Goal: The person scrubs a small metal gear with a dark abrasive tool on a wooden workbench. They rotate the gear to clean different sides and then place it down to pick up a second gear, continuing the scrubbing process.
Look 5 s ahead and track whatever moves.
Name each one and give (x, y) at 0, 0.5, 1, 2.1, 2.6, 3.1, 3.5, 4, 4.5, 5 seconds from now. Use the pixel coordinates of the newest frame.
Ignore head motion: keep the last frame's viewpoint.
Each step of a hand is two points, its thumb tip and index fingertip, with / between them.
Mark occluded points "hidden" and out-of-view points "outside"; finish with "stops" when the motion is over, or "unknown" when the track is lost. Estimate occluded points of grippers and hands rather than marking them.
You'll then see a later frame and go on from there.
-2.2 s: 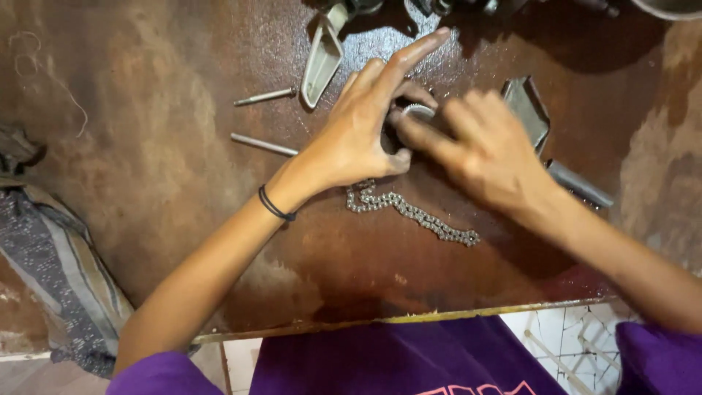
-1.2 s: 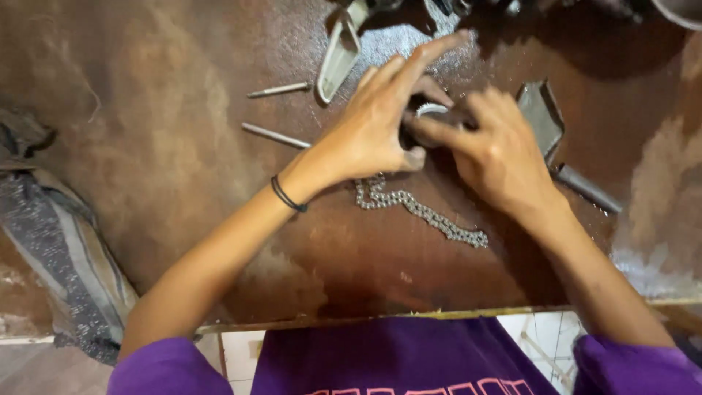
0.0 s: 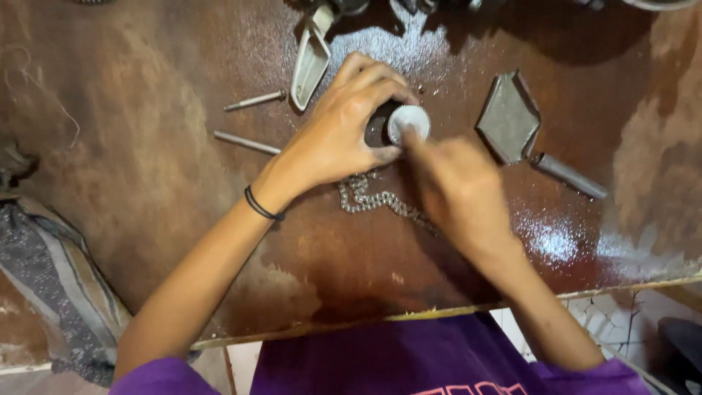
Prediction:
dark folded sandpaper: (418, 157) (435, 142) (434, 148) (440, 156) (439, 155) (439, 152) (434, 164) (440, 162) stops
right hand: (426, 167)/(406, 130) (435, 161)/(411, 129) (438, 165)/(408, 136) (437, 170)/(412, 143) (430, 167)/(408, 135) (433, 166)/(404, 130) (436, 175)/(402, 131) (437, 174)/(407, 134) (431, 178)/(414, 145) (431, 179)/(408, 146)

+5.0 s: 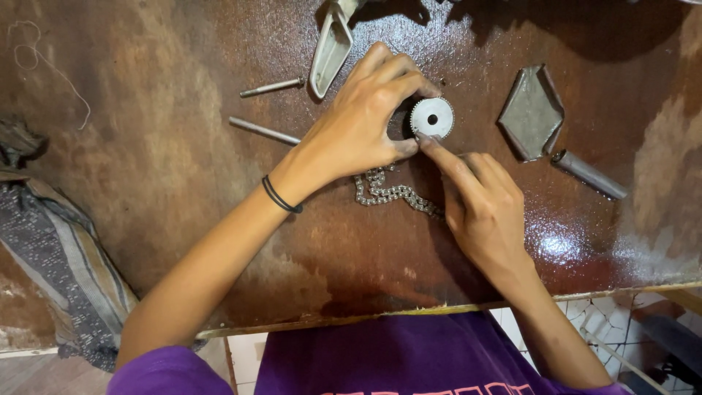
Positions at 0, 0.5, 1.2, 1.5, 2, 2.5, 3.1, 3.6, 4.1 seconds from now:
dark folded sandpaper: (465, 161) (454, 166) (466, 166) (470, 157) (465, 144) (461, 150) (463, 172) (469, 169) (470, 168)
left hand: (415, 149)/(430, 97) (414, 149)/(428, 97) (414, 148)/(427, 97) (418, 150)/(427, 98) (423, 153)/(422, 99) (417, 161)/(432, 101) (420, 160)/(415, 96) (423, 165)/(416, 104) (425, 163)/(415, 103)
right hand: (451, 176)/(430, 140) (454, 185)/(423, 131) (466, 183)/(429, 137) (486, 175)/(438, 133) (468, 168)/(439, 131) (451, 163)/(440, 134) (448, 176)/(434, 149) (461, 174)/(441, 143) (461, 174)/(443, 147)

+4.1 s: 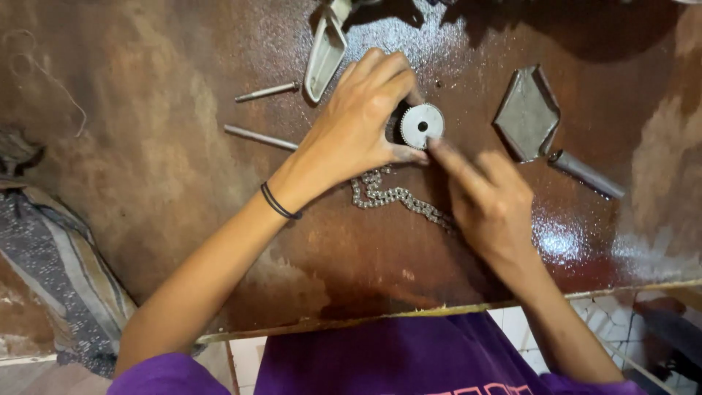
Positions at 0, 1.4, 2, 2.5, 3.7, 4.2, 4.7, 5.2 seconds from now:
dark folded sandpaper: (466, 165) (472, 165) (463, 169) (470, 161) (448, 183) (453, 170) (447, 190) (442, 190)
right hand: (457, 170)/(438, 143) (463, 166)/(448, 138) (453, 175)/(436, 141) (456, 163)/(438, 130) (444, 180)/(438, 138) (446, 161)/(444, 117) (443, 182)/(437, 140) (437, 180)/(435, 136)

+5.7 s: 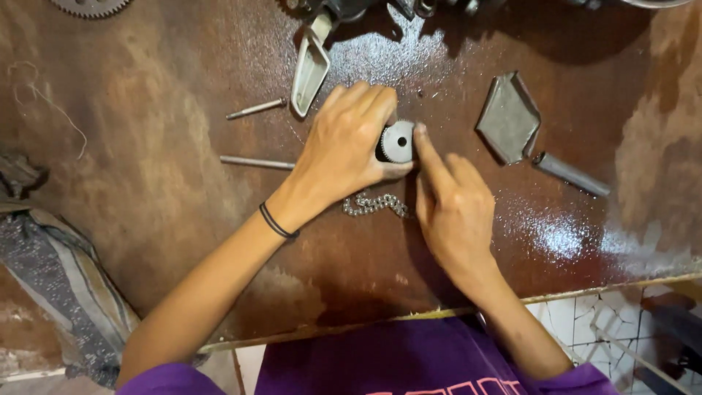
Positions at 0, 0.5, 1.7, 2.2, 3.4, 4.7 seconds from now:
dark folded sandpaper: (431, 185) (435, 198) (439, 178) (421, 160) (437, 156) (453, 178)
right hand: (426, 173)/(422, 130) (430, 188)/(420, 147) (428, 188)/(410, 153) (420, 182)/(395, 148) (433, 168)/(409, 140) (450, 167)/(435, 142)

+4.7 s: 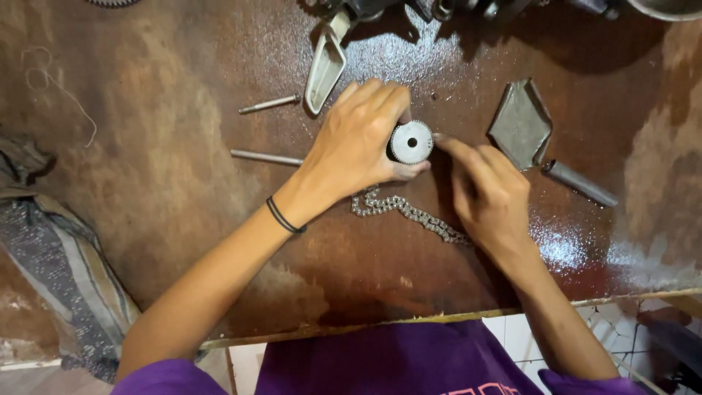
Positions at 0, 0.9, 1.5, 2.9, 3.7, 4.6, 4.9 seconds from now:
dark folded sandpaper: (464, 176) (445, 179) (456, 181) (460, 173) (455, 171) (454, 182) (492, 162)
left hand: (420, 169)/(402, 105) (410, 168)/(405, 124) (409, 168)/(404, 122) (410, 170)/(406, 123) (411, 171)/(404, 123) (412, 167)/(401, 117) (416, 161)/(401, 113)
right hand: (460, 164)/(447, 139) (430, 167)/(427, 151) (439, 165)/(433, 154) (444, 162)/(435, 142) (437, 155)/(432, 139) (440, 167)/(436, 148) (472, 147)/(470, 131)

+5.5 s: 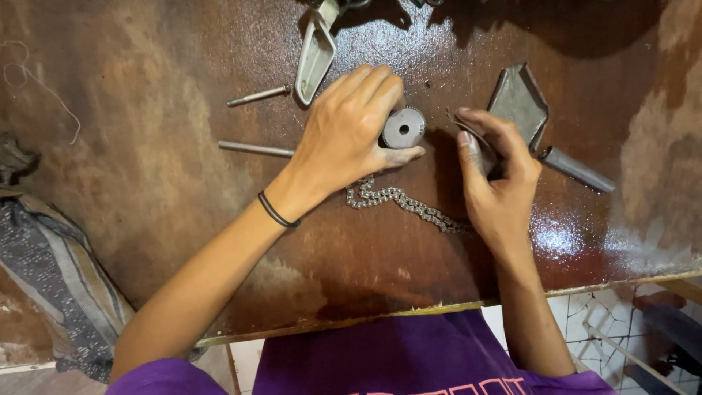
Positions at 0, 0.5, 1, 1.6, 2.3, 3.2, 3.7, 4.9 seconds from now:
dark folded sandpaper: (480, 145) (487, 148) (476, 157) (440, 149) (417, 157) (404, 141) stops
left hand: (417, 157)/(394, 102) (433, 163)/(381, 93) (383, 159)/(400, 97) (393, 167)/(394, 78) (396, 160)/(384, 107) (390, 156)/(383, 111) (395, 156)/(379, 107) (395, 159)/(379, 108)
right hand: (463, 137)/(466, 116) (459, 137)/(466, 115) (513, 144)/(481, 92) (427, 144)/(428, 120) (418, 180)/(398, 136) (423, 164)/(399, 119) (420, 162)/(398, 118) (423, 156)/(405, 113)

